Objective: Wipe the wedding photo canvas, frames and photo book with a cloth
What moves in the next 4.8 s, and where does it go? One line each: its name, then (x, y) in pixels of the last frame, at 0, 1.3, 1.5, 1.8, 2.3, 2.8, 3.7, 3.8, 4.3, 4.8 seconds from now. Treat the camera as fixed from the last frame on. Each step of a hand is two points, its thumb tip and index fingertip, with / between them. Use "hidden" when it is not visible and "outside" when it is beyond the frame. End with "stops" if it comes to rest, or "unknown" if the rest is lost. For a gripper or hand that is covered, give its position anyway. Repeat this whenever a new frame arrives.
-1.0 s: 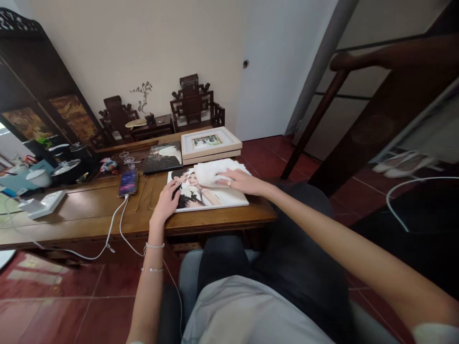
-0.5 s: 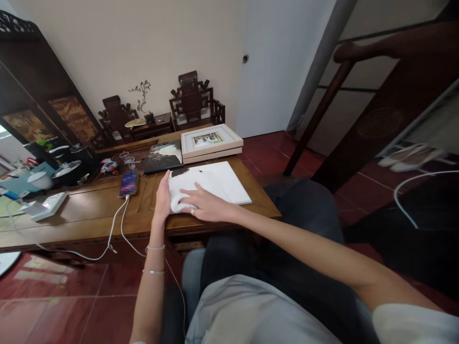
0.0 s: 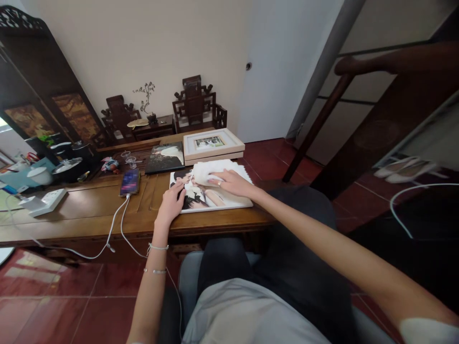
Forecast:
white cloth: (212, 173) (216, 179) (214, 164) (219, 173) (213, 183) (210, 174) (188, 181) (190, 192) (212, 171) (190, 168)
left hand: (185, 190)/(189, 184) (185, 191)/(187, 185) (185, 191)/(187, 185) (185, 191)/(188, 185) (185, 191)/(188, 184) (184, 191)/(186, 182) (171, 180)/(174, 172) (172, 180)/(174, 173) (185, 190)/(185, 182) (184, 191)/(186, 182)
right hand: (207, 180)/(202, 182) (220, 188)/(214, 190) (215, 166)/(211, 169) (220, 183)/(214, 181) (216, 193)/(209, 192) (205, 186)/(199, 187) (186, 197)/(180, 200) (191, 210)/(184, 213) (208, 176)/(204, 178) (188, 172)/(185, 176)

